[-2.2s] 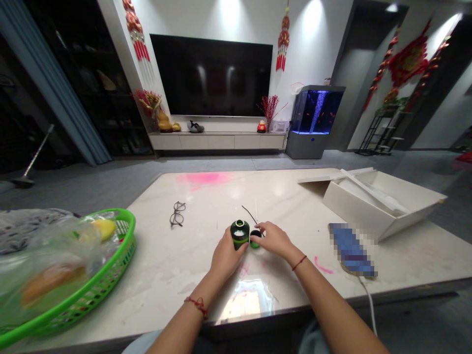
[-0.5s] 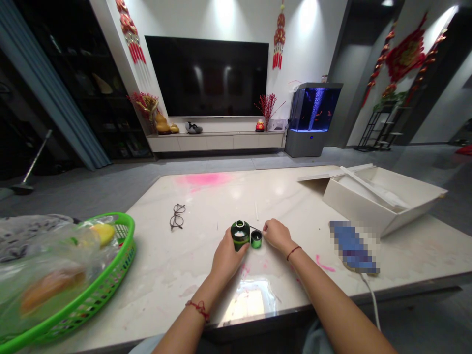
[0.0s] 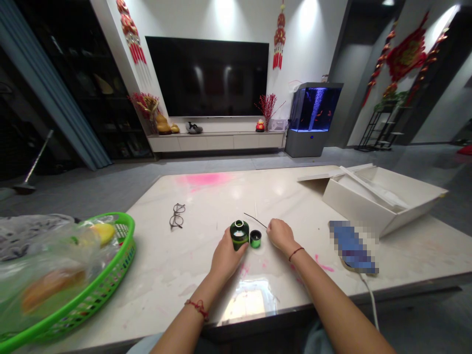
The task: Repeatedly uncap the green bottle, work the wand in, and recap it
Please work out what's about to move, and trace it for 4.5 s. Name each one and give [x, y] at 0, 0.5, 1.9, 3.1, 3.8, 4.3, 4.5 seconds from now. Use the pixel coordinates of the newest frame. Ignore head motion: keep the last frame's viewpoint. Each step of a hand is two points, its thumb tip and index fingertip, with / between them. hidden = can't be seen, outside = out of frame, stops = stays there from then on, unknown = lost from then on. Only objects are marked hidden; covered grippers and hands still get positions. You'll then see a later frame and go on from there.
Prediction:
thin black reed stick: [261, 223] [264, 207] [272, 195] [249, 203] [243, 204] [238, 207] [239, 205]
right hand: [273, 228]/[270, 230] [272, 215]/[268, 214] [270, 199]/[272, 199] [248, 212]/[249, 212] [244, 219]/[243, 220] [242, 223]/[242, 223] [251, 217]/[247, 218]

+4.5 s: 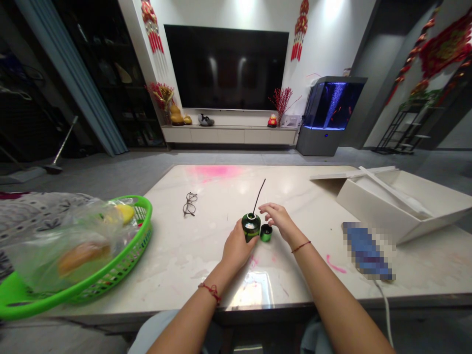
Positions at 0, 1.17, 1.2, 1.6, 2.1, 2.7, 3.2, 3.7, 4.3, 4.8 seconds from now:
short white stick: hidden [265, 212] [265, 212] [273, 201] [259, 206] [255, 209] [252, 212] [251, 213] hidden hidden
right hand: [263, 209]/[259, 210] [272, 216]/[269, 215] [272, 214]/[269, 213] [283, 189]/[282, 190] [265, 196]/[265, 197] [260, 203]/[258, 204] [256, 208]/[252, 209] [254, 211]/[249, 209] [252, 213]/[247, 213] [252, 215]/[247, 214]

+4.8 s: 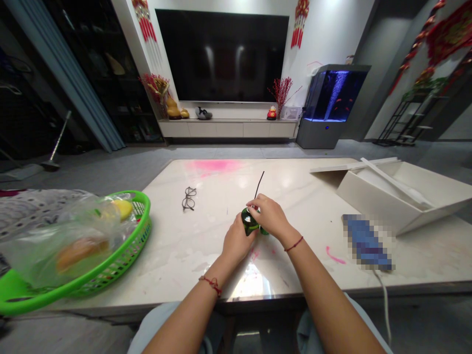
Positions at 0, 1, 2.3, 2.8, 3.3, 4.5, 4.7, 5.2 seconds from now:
green glass bottle: [249, 220] [249, 221] [251, 219] [251, 220] [251, 219] [254, 207] [255, 205] [255, 198]
left hand: [256, 230]/[248, 215] [256, 229]/[248, 215] [257, 231]/[248, 214] [255, 231]/[248, 214] [253, 233]/[247, 215] [245, 229]/[246, 224] stops
right hand: [251, 208]/[246, 208] [250, 208]/[247, 208] [256, 219]/[255, 208] [250, 220]/[251, 209] [250, 217]/[250, 209] [254, 200]/[256, 194] [254, 198]/[257, 192] [255, 191]/[257, 187]

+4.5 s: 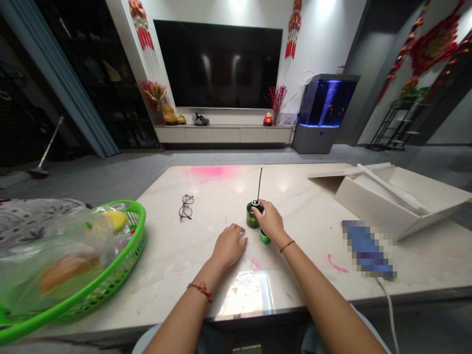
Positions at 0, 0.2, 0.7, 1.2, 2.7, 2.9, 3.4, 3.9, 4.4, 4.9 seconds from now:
green glass bottle: [254, 214] [255, 213] [255, 206] [253, 199] [249, 192] stops
right hand: [254, 208]/[256, 201] [255, 206]/[257, 200] [254, 199]/[256, 194] [253, 194]/[254, 189] [250, 186]/[252, 183] [250, 186]/[252, 183] [248, 198]/[255, 182] [246, 199]/[251, 190] [248, 201]/[251, 189] [246, 202]/[251, 194]

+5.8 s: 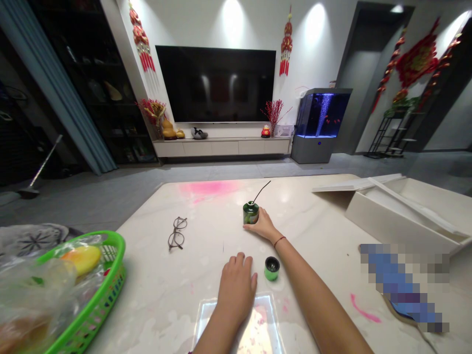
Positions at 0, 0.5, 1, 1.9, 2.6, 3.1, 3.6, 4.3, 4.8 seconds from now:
thin black reed stick: [261, 190] [261, 190] [261, 190] [261, 190] [255, 187] [243, 187] [233, 187] stops
right hand: [247, 226]/[252, 210] [248, 226]/[251, 213] [249, 227]/[252, 210] [246, 223]/[253, 208] [253, 194]/[249, 190] [245, 197]/[245, 200] [250, 216]/[255, 204] [248, 217]/[250, 203] [246, 223]/[247, 211]

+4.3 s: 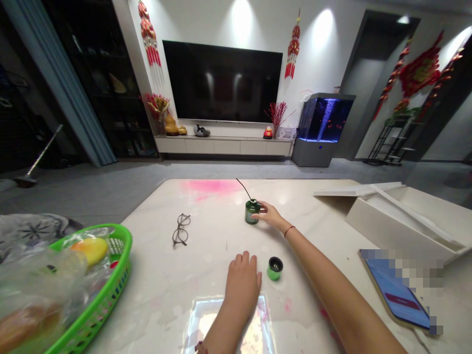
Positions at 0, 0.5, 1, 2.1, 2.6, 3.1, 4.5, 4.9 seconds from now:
green glass bottle: [252, 211] [250, 211] [249, 208] [249, 207] [249, 207] [249, 207] [241, 232] [242, 233]
thin black reed stick: [244, 188] [244, 188] [244, 188] [244, 188] [244, 188] [244, 188] [244, 188] [262, 184]
left hand: [258, 274]/[257, 266] [257, 275]/[257, 265] [256, 276]/[256, 266] [239, 256]/[242, 240] [229, 264]/[238, 232] [228, 263]/[229, 264] [234, 257]/[229, 252] [233, 257]/[229, 249]
right hand: [253, 216]/[255, 203] [250, 222]/[250, 210] [248, 219]/[248, 208] [272, 236]/[268, 234] [279, 234]/[262, 218] [261, 216]/[264, 222] [238, 224]/[237, 218] [260, 184]/[255, 188]

